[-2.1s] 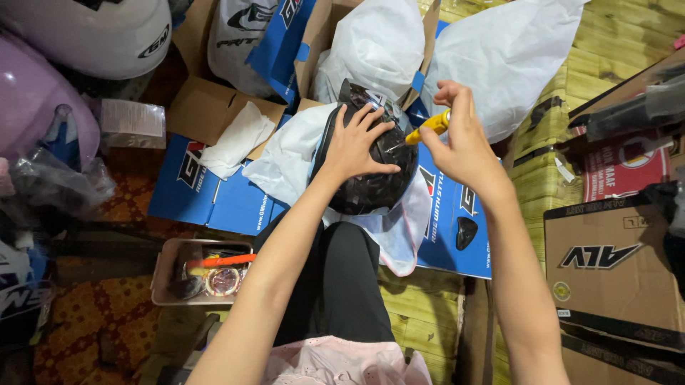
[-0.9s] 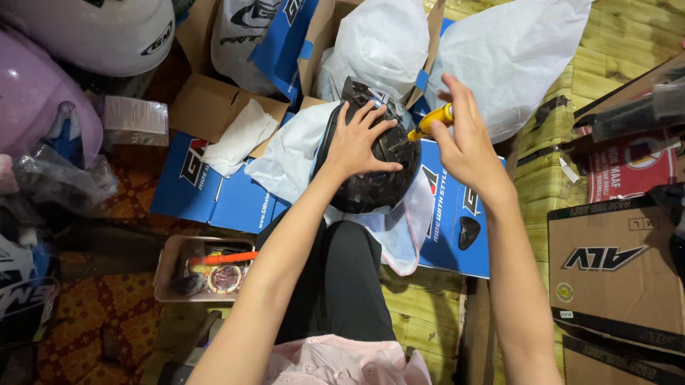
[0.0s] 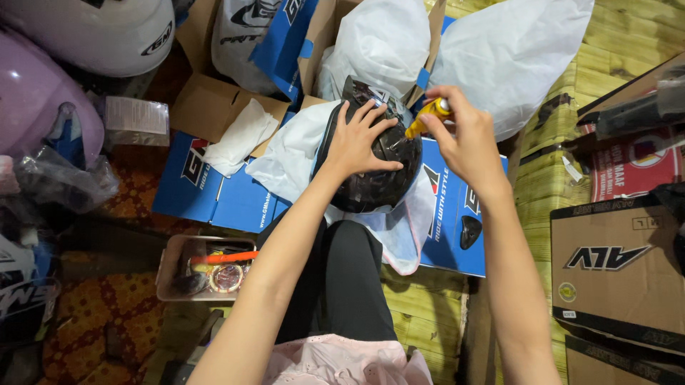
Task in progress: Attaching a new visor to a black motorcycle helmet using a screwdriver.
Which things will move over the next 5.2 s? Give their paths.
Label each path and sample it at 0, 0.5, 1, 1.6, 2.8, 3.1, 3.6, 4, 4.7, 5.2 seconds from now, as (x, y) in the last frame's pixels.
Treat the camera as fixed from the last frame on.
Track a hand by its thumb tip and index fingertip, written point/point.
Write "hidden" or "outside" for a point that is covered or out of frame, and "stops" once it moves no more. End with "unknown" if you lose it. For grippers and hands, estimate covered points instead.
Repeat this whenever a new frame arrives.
right hand: (424, 120)/(429, 99) (428, 132)/(421, 97) (434, 122)/(438, 94) (428, 128)/(430, 90) (429, 129)/(428, 88) (415, 111)/(443, 109) (408, 132)/(423, 99) (421, 124)/(421, 95) (420, 122)/(428, 99) (411, 134)/(414, 99)

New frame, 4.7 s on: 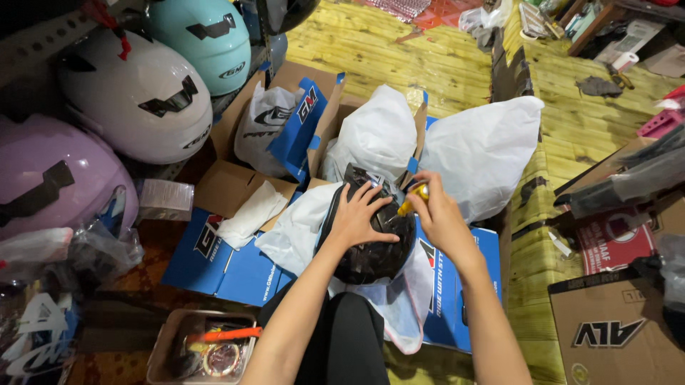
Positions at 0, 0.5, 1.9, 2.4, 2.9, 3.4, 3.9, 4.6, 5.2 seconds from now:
black motorcycle helmet with visor: (368, 229) (369, 228) (386, 223) (399, 227) (371, 236) (369, 235) (366, 233) stops
yellow-handled screwdriver: (412, 201) (407, 200) (455, 285) (446, 284) (437, 283) (432, 242) (415, 201) (413, 200) (423, 206)
left hand: (400, 249)/(393, 206) (399, 247)/(392, 205) (361, 213)/(357, 222) (336, 219)/(350, 212) (322, 214)/(339, 225) (377, 252)/(364, 194) (382, 261)/(380, 212) (379, 257)/(374, 226) (379, 256)/(373, 225)
right hand: (411, 203)/(416, 186) (404, 213)/(405, 186) (455, 241)/(452, 247) (440, 245)/(431, 239) (419, 244)/(420, 236) (399, 240)/(413, 221) (390, 186)/(400, 191) (394, 192)/(398, 193) (414, 194)/(417, 196)

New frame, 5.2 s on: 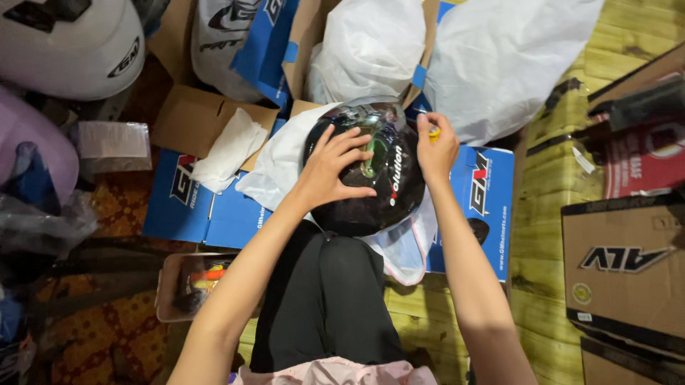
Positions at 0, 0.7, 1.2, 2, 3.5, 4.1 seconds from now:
yellow-handled screwdriver: (433, 134) (489, 259) (454, 250) (413, 158) (413, 122) (430, 132)
black visor side cover: (478, 230) (477, 234) (458, 193) (364, 169) stops
left hand: (379, 201)/(372, 165) (358, 155)/(370, 162) (366, 203)/(366, 137) (370, 208)/(372, 144) (374, 203)/(368, 148) (377, 205)/(379, 154)
right hand: (423, 119)/(427, 121) (468, 243)/(492, 244) (446, 217)/(456, 215) (384, 154)/(398, 150) (385, 111)/(397, 121) (410, 113)/(417, 120)

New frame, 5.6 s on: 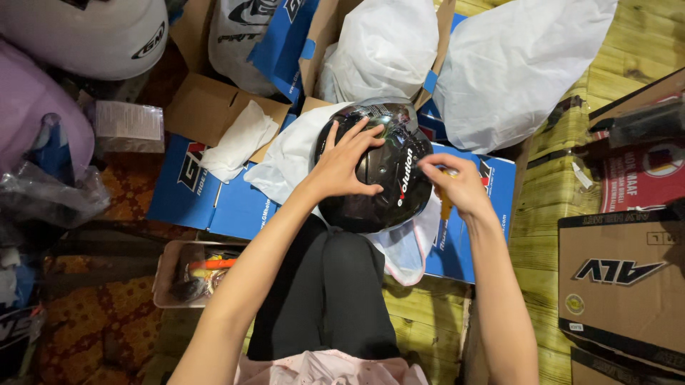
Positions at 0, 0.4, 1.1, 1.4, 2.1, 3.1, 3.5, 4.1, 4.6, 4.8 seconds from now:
yellow-handled screwdriver: (446, 200) (423, 194) (419, 194) (417, 191) (417, 197) (429, 152) (425, 165) (416, 156) (406, 165) (414, 156)
small silver screw: (420, 166) (383, 166) (381, 168) (381, 169) stops
right hand: (424, 170)/(423, 163) (387, 171)/(388, 165) (385, 175)/(390, 162) (386, 175)/(391, 167) (384, 170)/(388, 165) (489, 109)/(490, 108) (459, 140)/(465, 139) (420, 168)/(423, 138) (401, 180)/(407, 160) (401, 149)/(437, 150)

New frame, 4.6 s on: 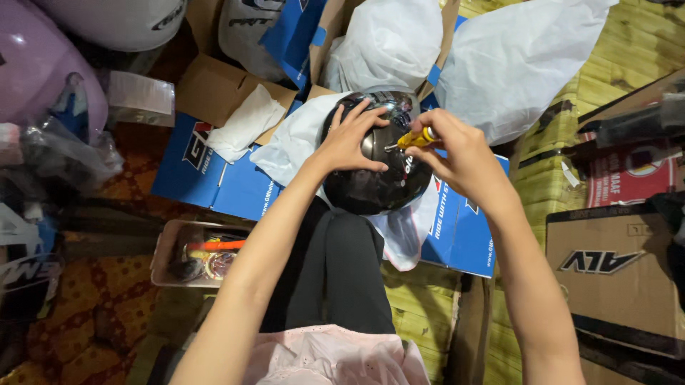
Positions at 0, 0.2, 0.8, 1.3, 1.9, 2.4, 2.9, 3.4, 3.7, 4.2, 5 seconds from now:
yellow-handled screwdriver: (415, 139) (422, 134) (422, 135) (423, 129) (426, 126) (426, 133) (424, 121) (424, 131) stops
right hand: (409, 154)/(416, 135) (410, 127)/(443, 129) (415, 125)/(456, 129) (423, 133)/(436, 118) (423, 143)/(439, 123) (429, 155)/(439, 118) (413, 125)/(437, 100) (414, 117)/(453, 127) (413, 144)/(446, 125) (420, 137)/(427, 113) (410, 122)/(460, 130)

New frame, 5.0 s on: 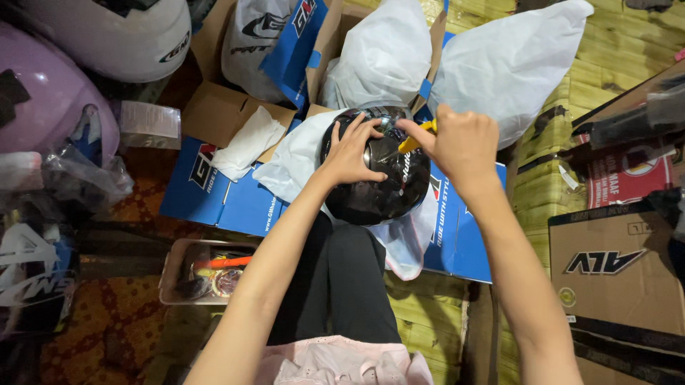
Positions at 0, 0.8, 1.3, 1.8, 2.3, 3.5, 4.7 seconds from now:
right hand: (400, 133)/(448, 138) (411, 127)/(417, 108) (408, 131)/(420, 108) (412, 117)/(436, 126) (398, 140)/(422, 129) (405, 137)/(404, 109) (400, 154)/(394, 125)

